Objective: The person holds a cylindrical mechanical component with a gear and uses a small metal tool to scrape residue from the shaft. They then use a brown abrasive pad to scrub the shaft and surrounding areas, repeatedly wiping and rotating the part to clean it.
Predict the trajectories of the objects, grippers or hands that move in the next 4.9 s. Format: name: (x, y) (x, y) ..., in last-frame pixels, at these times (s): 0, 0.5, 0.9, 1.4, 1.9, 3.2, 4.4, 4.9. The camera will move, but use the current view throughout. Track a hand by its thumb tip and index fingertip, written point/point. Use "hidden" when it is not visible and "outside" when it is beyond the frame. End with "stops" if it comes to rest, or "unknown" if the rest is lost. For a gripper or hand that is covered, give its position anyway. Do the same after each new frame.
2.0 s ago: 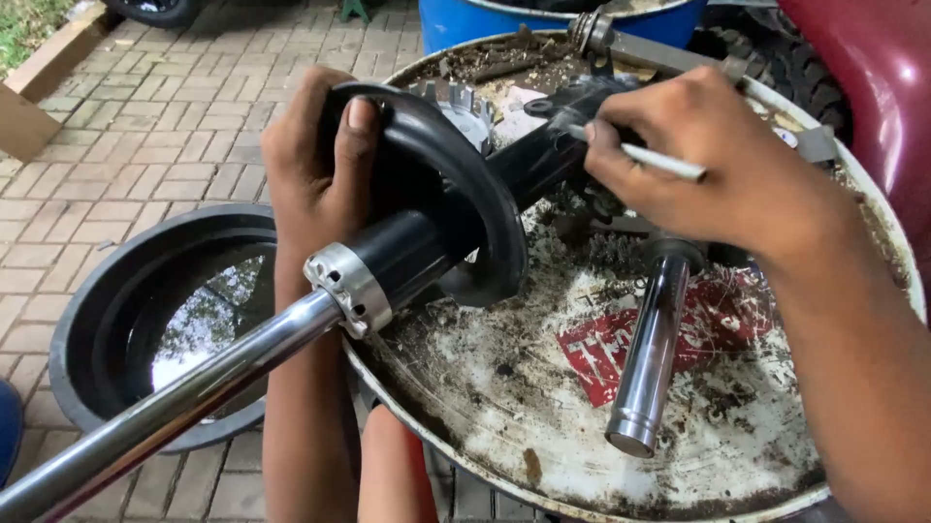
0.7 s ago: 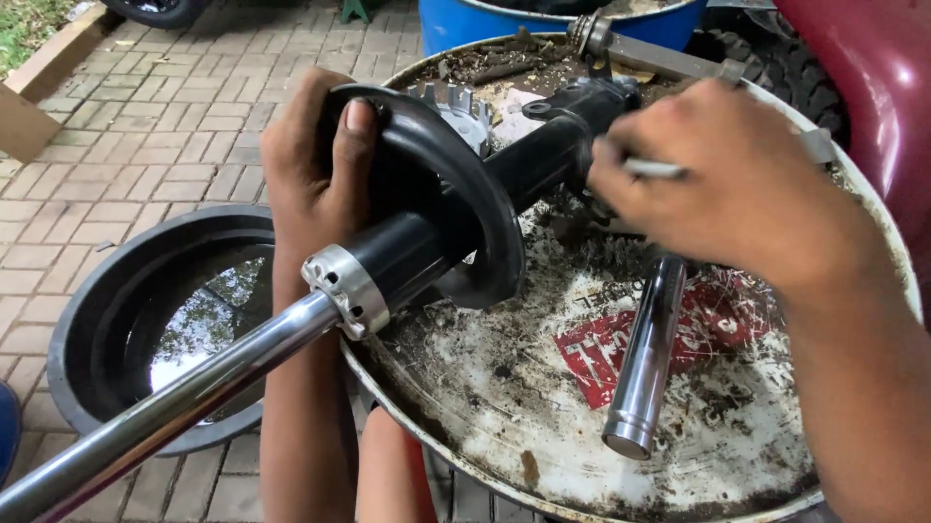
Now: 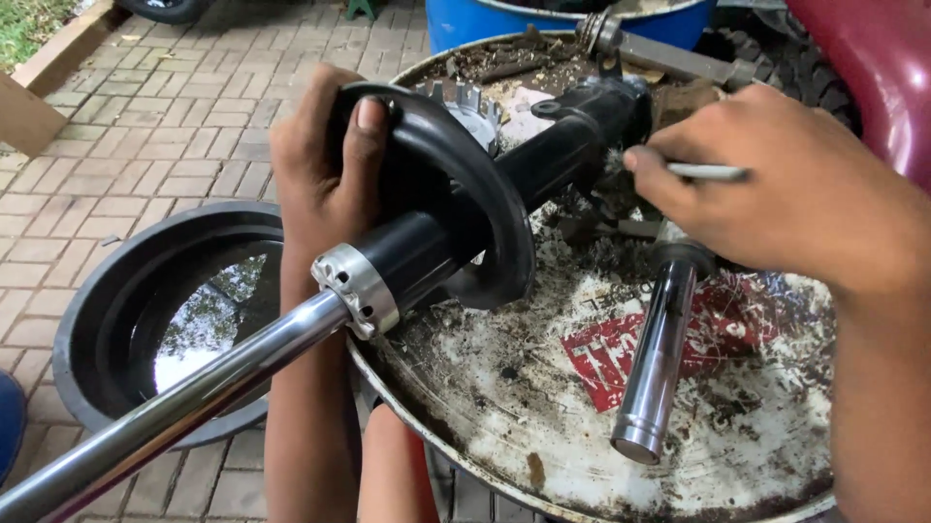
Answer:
black shock absorber strut with chrome shaft: (429, 241) (431, 239) (414, 247) (410, 247) (422, 246) (426, 245) stops
small white-handled scraping brush: (681, 170) (712, 108) (704, 90) (777, 70) hidden hidden hidden hidden
brown abrasive pad: (684, 105) (684, 105) (684, 105) (684, 105) (684, 105) (648, 83) (591, 119) (605, 125)
right hand: (628, 169)/(708, 228) (664, 84)/(688, 148) (677, 72)/(678, 109) (745, 58)/(741, 59) (730, 166)/(721, 70) (626, 119)/(643, 50) (598, 150)/(566, 85) (599, 164)/(590, 139)

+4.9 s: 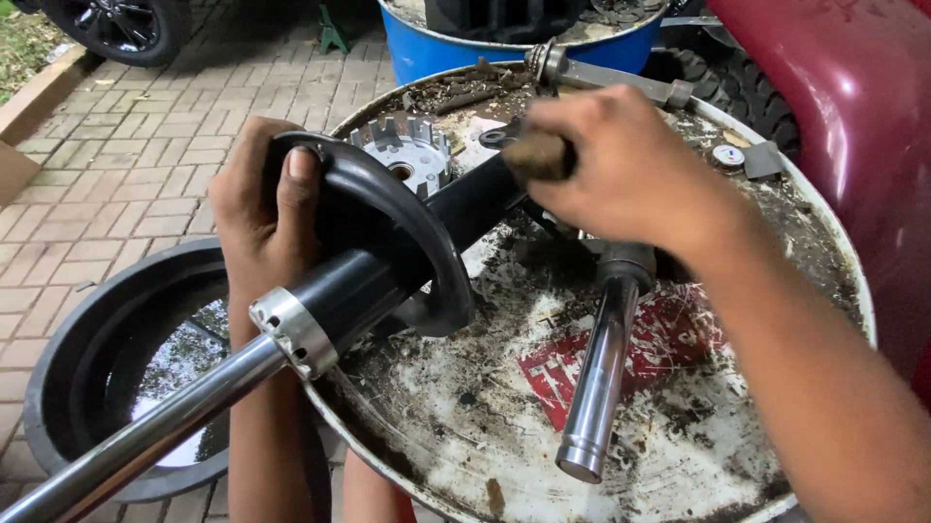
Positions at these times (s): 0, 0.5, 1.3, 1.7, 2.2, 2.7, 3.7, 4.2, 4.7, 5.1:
brown abrasive pad: (537, 155) (562, 168) (587, 145) (581, 148) (570, 134) (553, 167) (546, 130) (505, 151) (547, 155) (616, 57)
right hand: (537, 192)/(526, 169) (564, 210)/(549, 171) (603, 170)/(570, 164) (586, 189)/(554, 150) (567, 174)/(546, 101) (540, 193)/(553, 175) (560, 165)/(522, 118) (509, 187)/(488, 122) (545, 204)/(524, 160) (611, 92)/(630, 16)

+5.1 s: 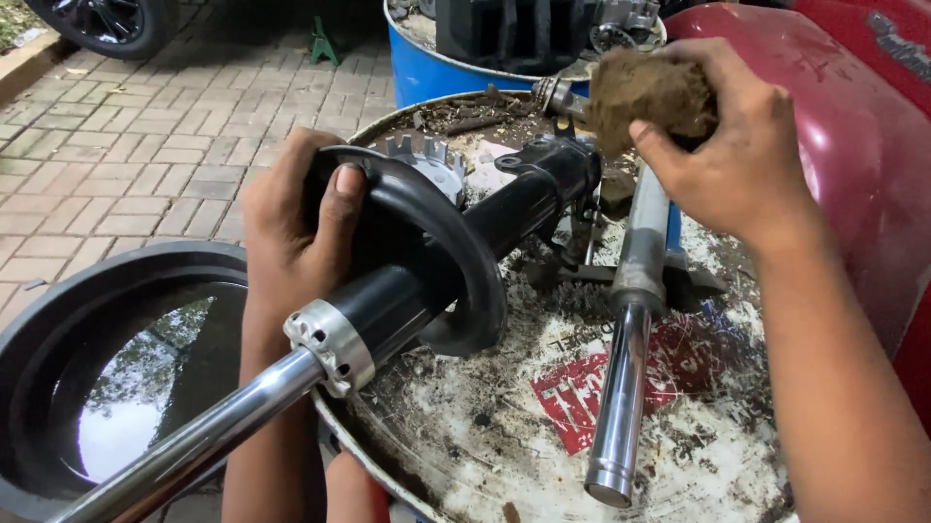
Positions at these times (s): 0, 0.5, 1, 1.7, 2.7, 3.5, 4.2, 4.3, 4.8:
small white-handled scraping brush: hidden hidden hidden hidden hidden (692, 118) (599, 145) (589, 168) (606, 192)
brown abrasive pad: (647, 99) (668, 133) (668, 119) hidden (708, 184) stops
right hand: (637, 129)/(661, 63) (640, 154)/(672, 97) (680, 135)/(666, 90) (618, 197)/(605, 181) (614, 193)/(619, 182) (645, 81)/(654, 69) (553, 159)/(565, 196) (573, 142)/(577, 178) (554, 159)/(565, 190)

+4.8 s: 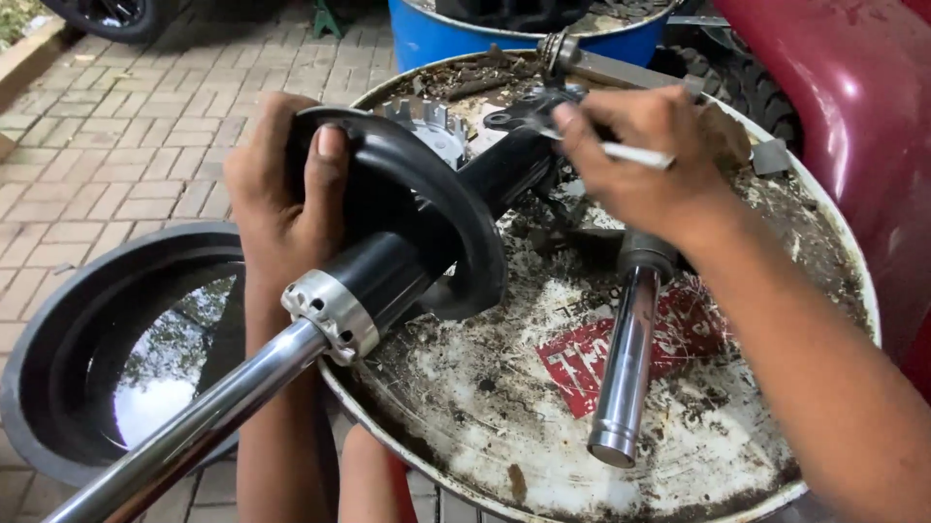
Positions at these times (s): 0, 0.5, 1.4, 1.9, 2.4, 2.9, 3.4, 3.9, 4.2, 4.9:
small white-handled scraping brush: (611, 148) (639, 136) (609, 149) (607, 151) (615, 147) (607, 143) (599, 144) (637, 126) (620, 119) (622, 113)
right hand: (554, 114)/(568, 149) (577, 89)/(580, 126) (564, 127)/(571, 164) (551, 108)/(557, 147) (555, 93)/(565, 135) (546, 99)/(549, 144) (550, 106)/(550, 136) (594, 88)/(600, 138) (570, 82)/(571, 131) (582, 89)/(616, 162)

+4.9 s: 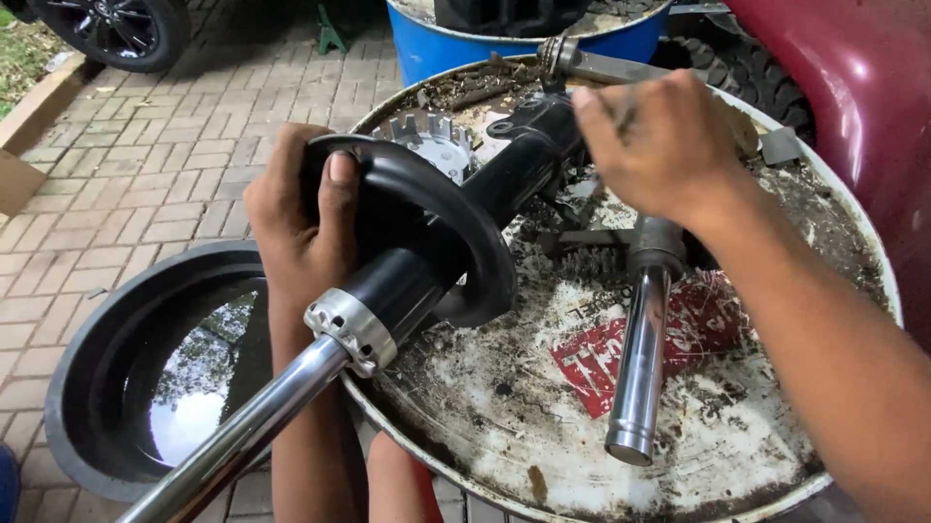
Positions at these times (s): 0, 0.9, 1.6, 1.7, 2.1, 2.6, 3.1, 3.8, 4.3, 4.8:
small white-handled scraping brush: (621, 116) (609, 143) (616, 141) (611, 134) (621, 135) (640, 127) (621, 152) (630, 157) (641, 147) (621, 158)
right hand: (581, 95)/(618, 164) (590, 117)/(554, 117) (588, 121)/(557, 148) (587, 114)/(561, 148) (590, 116)/(595, 166) (614, 97)/(583, 126) (593, 127)/(569, 156) (599, 143)/(602, 189) (611, 118)/(585, 155) (596, 144)/(604, 192)

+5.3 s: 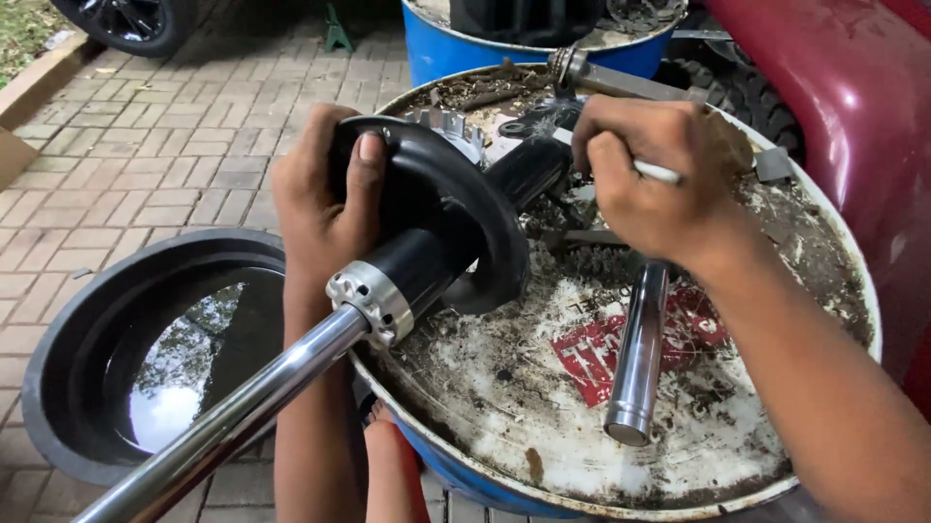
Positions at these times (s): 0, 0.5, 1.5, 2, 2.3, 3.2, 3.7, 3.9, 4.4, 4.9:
small white-handled scraping brush: (626, 161) (632, 153) (641, 151) (668, 151) (739, 114) hidden hidden hidden hidden hidden
brown abrasive pad: (730, 145) (730, 145) (730, 145) (730, 145) (730, 145) (548, 133) (618, 115) (573, 125) (657, 33) (608, 136)
right hand: (597, 139)/(583, 173) (602, 129)/(592, 176) (631, 127)/(627, 170) (650, 163)/(643, 143) (725, 151)/(740, 84) (579, 150)/(547, 108) (637, 125)/(604, 102) (567, 165)/(564, 110) (634, 72)/outside (600, 153)/(612, 138)

